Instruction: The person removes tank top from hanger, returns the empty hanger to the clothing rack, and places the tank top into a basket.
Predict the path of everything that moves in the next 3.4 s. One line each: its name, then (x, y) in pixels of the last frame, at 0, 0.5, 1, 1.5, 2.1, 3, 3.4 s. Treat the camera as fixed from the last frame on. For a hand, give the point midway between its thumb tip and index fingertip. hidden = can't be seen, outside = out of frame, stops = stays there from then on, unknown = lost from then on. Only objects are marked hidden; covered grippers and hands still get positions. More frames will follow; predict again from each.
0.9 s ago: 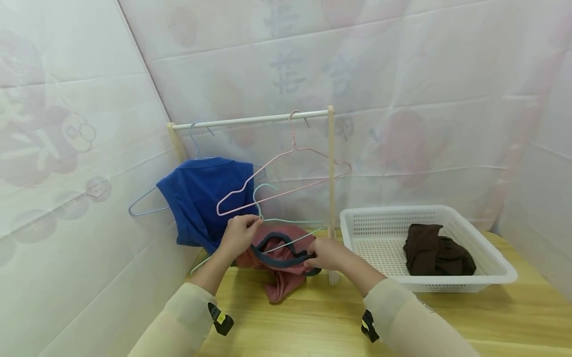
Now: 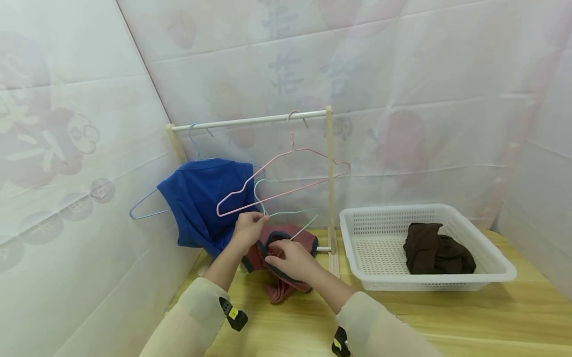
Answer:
mint green hanger: (273, 224) (280, 224) (283, 226) (286, 229) (283, 229) (248, 214) (241, 184)
left hand: (272, 221) (278, 221) (283, 221) (287, 225) (284, 217) (250, 205) (240, 177)
right hand: (270, 255) (266, 253) (273, 258) (269, 281) (258, 326) (296, 293) (297, 293)

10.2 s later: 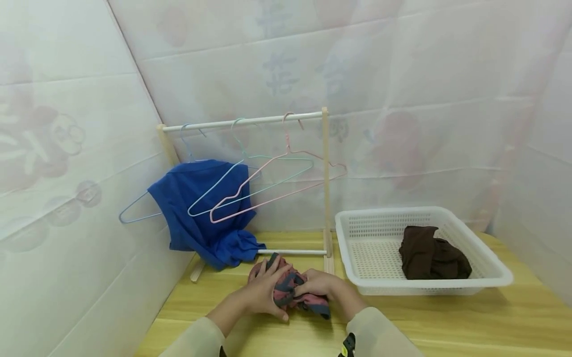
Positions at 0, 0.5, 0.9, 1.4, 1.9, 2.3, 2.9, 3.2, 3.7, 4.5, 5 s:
pink tank top with gray trim: (288, 288) (293, 287) (279, 286) (275, 289) (278, 287) (279, 290) (294, 304) (306, 284) (359, 243) (376, 249) hidden
left hand: (296, 295) (296, 299) (298, 287) (299, 292) (286, 280) (287, 287) (296, 304) (308, 276) (363, 232) (400, 279) unknown
right hand: (295, 300) (291, 281) (269, 297) (270, 300) (280, 295) (283, 302) (290, 303) (305, 276) (361, 241) (384, 251) unknown

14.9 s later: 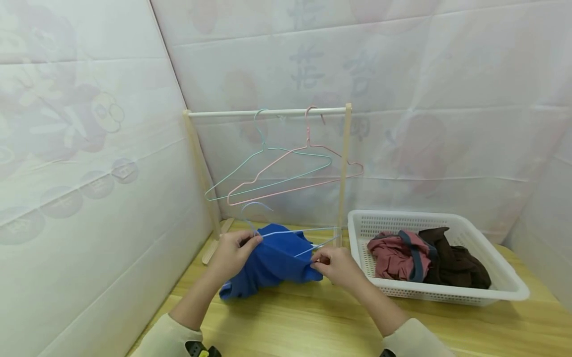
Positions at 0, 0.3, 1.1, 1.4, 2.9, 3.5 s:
blue tank top: (271, 261) (273, 263) (279, 263) (279, 265) (276, 274) (275, 272)
light blue hanger: (265, 246) (274, 247) (278, 250) (281, 247) (244, 247) (235, 192)
left hand: (261, 246) (272, 246) (275, 249) (276, 243) (241, 239) (229, 189)
right hand: (315, 268) (289, 268) (269, 288) (272, 295) (291, 312) (292, 310)

